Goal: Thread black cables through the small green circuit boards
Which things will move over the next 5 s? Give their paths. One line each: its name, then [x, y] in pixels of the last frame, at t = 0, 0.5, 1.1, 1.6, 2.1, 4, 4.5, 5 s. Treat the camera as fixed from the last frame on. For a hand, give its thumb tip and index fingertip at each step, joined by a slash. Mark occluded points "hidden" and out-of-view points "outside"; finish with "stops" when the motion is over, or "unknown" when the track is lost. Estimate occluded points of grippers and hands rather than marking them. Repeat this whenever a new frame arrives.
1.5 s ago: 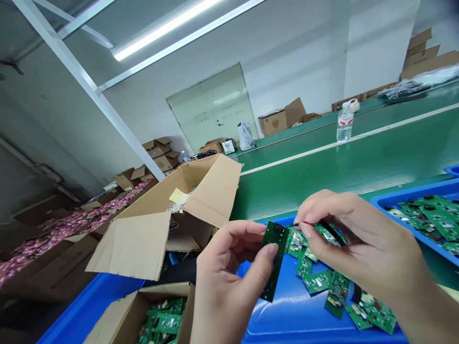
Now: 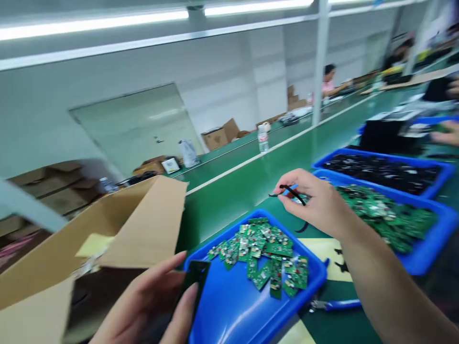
small green circuit board: hidden hidden [199, 282] [206, 300] [217, 292] [193, 262] [210, 258] [211, 258]
flat black cable: [297, 197] [346, 260] [392, 301] [248, 274] [228, 264] [210, 227] [220, 224] [199, 247]
right hand: [284, 196]/[278, 192] [360, 263]/[348, 270] [318, 238]/[303, 234] [238, 272]/[218, 223] [237, 266]/[208, 232] [243, 264]/[230, 253] [228, 252]/[216, 246] [228, 255]/[226, 256]

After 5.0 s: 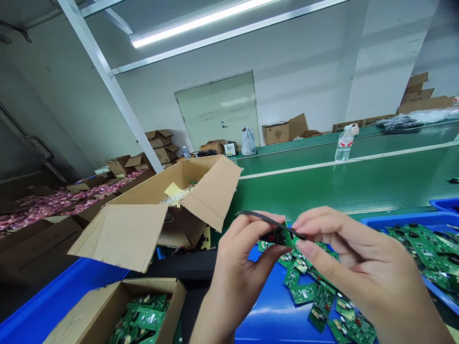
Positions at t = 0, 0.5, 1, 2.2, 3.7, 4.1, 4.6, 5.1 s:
small green circuit board: [278, 235] [253, 219] hidden [287, 250] [258, 234] [268, 237] [262, 231] [288, 239]
flat black cable: [269, 220] [280, 193] [299, 276] [309, 281] [301, 222] [289, 232] [300, 279] [339, 293]
left hand: [288, 243]/[290, 227] [261, 227]/[260, 203] [268, 233]/[278, 226] [287, 248]/[296, 223] [271, 240]/[275, 209] [274, 240]/[281, 217] [267, 232]/[275, 213] [280, 240]/[287, 222]
right hand: [300, 241]/[299, 241] [302, 265]/[317, 291] [285, 239]/[278, 233] [291, 234]/[287, 226] [304, 233]/[320, 179] [304, 241]/[287, 242] [345, 225]/[325, 210] [288, 249]/[295, 272]

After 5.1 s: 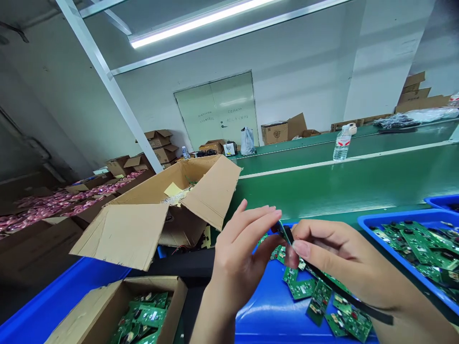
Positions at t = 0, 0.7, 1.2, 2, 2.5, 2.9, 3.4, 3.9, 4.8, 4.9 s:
small green circuit board: [284, 232] [287, 236] [263, 248] [414, 325] outside outside stops
flat black cable: [334, 285] [291, 235] [361, 250] hidden hidden hidden hidden hidden [310, 214] [312, 210]
small green circuit board: hidden hidden hidden hidden hidden hidden hidden hidden [273, 231] [261, 241]
left hand: [278, 236]/[284, 218] [289, 245]/[299, 226] [257, 227]/[260, 213] [336, 328]/[324, 267] [302, 290]/[296, 249] [282, 277]/[277, 251] [284, 279]/[279, 252] [283, 274]/[276, 250] [272, 227]/[262, 229] [265, 216]/[261, 222]
right hand: [286, 245]/[293, 267] [297, 237]/[307, 258] [322, 219]/[324, 231] [417, 310]/[435, 326] [337, 270]/[339, 267] [298, 246]/[301, 236] [298, 239]/[302, 231] [289, 234]/[291, 228] [292, 224]/[302, 213] [299, 220]/[301, 213]

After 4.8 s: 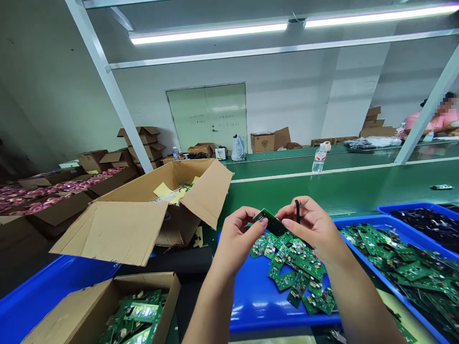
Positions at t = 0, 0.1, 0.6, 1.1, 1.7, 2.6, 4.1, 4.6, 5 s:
flat black cable: [298, 211] [300, 208] [286, 242] [271, 242] [299, 241] [292, 238] [294, 219] [294, 212] [298, 213]
small green circuit board: [270, 223] [262, 230] [267, 226] [256, 225] [267, 229] [279, 240] [285, 233] [281, 225] [289, 228]
left hand: [270, 219]/[261, 222] [266, 210]/[261, 216] [295, 229]/[283, 236] [278, 223]/[266, 235] [278, 222]/[287, 230] [286, 238]/[305, 231] [289, 227]/[287, 253] [284, 226]/[293, 244] [293, 233]/[304, 238]
right hand: [284, 219]/[291, 211] [290, 215]/[291, 210] [294, 227]/[283, 226] [286, 219]/[281, 191] [296, 232]/[299, 246] [298, 239]/[305, 258] [304, 226]/[289, 212] [304, 226]/[300, 230] [301, 223]/[301, 234]

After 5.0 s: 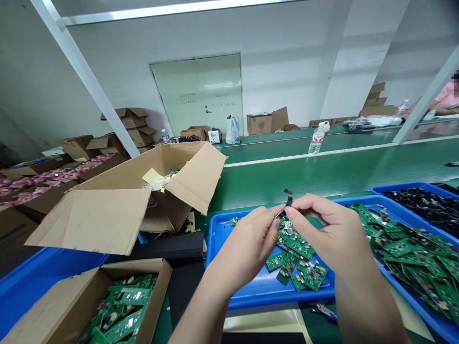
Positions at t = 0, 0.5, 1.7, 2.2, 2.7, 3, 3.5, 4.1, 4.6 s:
flat black cable: [288, 199] [282, 195] [308, 238] [279, 211] [273, 198] [275, 201] [273, 207] [282, 208] [293, 205]
small green circuit board: [278, 215] [275, 209] [274, 212] [274, 210] [268, 199] [271, 203] [269, 203] [278, 211] [280, 225]
left hand: [282, 222]/[293, 225] [277, 214]/[282, 198] [279, 222]/[284, 195] [282, 226]/[285, 198] [273, 213]/[276, 188] [276, 218]/[280, 193] [277, 215]/[277, 192] [282, 225]/[290, 199] [285, 238]/[295, 208]
right hand: [291, 211]/[291, 222] [284, 210]/[276, 215] [282, 221]/[291, 243] [280, 212]/[278, 219] [277, 211]/[274, 183] [285, 206]/[279, 194] [281, 215]/[281, 219] [288, 206]/[285, 208] [307, 199]/[324, 161]

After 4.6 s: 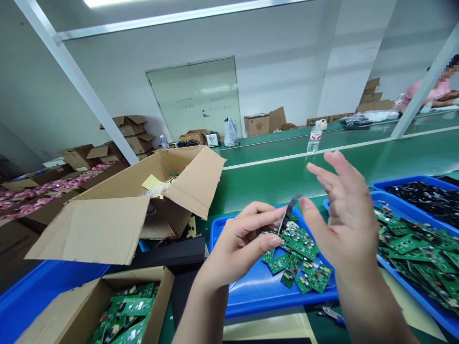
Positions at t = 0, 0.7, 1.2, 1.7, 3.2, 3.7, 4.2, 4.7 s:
flat black cable: [290, 207] [296, 204] [270, 207] [283, 222] hidden [283, 198] [322, 199] hidden
small green circuit board: [278, 228] [278, 221] [257, 207] [271, 212] hidden [275, 219] [309, 236] [403, 236]
left hand: [283, 242]/[293, 211] [280, 235]/[293, 202] [265, 214]/[270, 191] [265, 218]/[276, 198] [279, 223]/[290, 214] [274, 216]/[271, 204] [296, 225]/[295, 215] [300, 246]/[299, 218]
right hand: [304, 200]/[318, 162] [294, 219]/[290, 226] [311, 212]/[300, 207] [280, 224]/[283, 236] [287, 215]/[288, 227] [280, 226]/[277, 203] [318, 226]/[320, 201] [386, 230]/[388, 224]

